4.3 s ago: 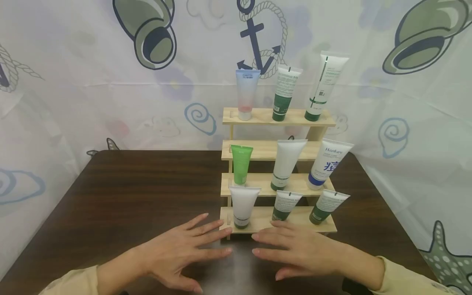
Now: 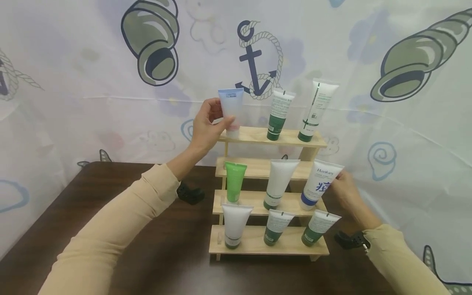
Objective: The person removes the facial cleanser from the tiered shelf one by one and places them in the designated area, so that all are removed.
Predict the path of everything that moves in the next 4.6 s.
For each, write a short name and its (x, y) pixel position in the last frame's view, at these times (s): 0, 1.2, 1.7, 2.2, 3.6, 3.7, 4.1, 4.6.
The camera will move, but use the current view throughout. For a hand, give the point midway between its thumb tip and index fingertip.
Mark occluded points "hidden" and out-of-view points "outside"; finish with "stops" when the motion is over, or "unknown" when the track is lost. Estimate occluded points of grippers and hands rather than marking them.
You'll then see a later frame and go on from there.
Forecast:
light blue and pink cleanser tube: (232, 112) (171, 185) (171, 194) (171, 196) stops
left hand: (222, 110) (164, 180) (165, 188) (165, 190) (163, 190) (163, 190) (160, 189) (161, 164)

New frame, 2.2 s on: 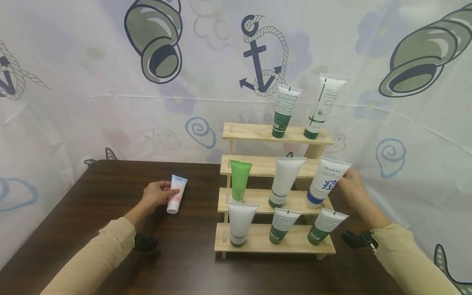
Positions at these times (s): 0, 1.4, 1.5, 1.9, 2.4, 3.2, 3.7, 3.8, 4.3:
left hand: (169, 188) (167, 188) (167, 188) (165, 187) (165, 162) (233, 112) (256, 101) (258, 100) (267, 100)

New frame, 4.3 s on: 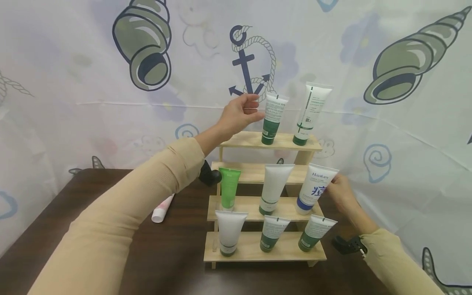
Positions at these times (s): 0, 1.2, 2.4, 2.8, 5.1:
half white, half dark green cleanser tube: (273, 119) (273, 119) (259, 120) (239, 113) (143, 204)
left hand: (255, 106) (263, 109) (250, 112) (229, 105) (136, 193)

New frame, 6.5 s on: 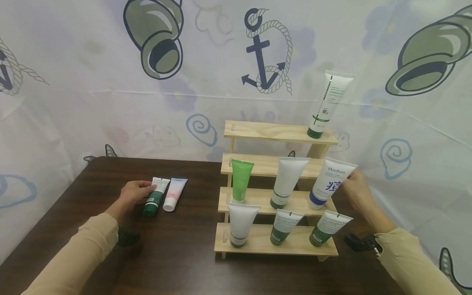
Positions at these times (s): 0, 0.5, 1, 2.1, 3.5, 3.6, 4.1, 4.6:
left hand: (148, 186) (148, 186) (143, 179) (256, 87) (311, 87) (312, 87) (320, 87) (323, 87)

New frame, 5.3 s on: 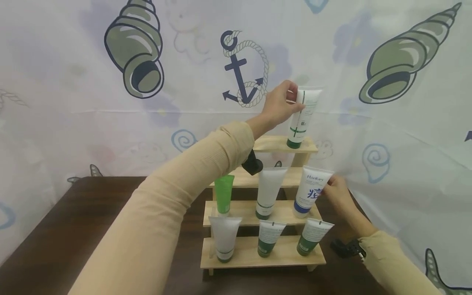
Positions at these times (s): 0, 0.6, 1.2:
tall white tube with green cross: (303, 118) (290, 110) (254, 98)
left hand: (294, 101) (281, 92) (246, 80)

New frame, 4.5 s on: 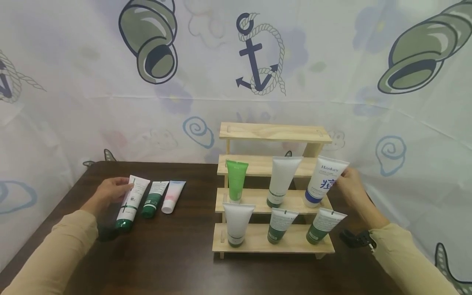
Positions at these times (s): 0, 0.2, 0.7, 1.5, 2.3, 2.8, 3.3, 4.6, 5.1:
left hand: (126, 184) (126, 185) (127, 185) (126, 185) (124, 187) (120, 187) (124, 172) (225, 170) (228, 174)

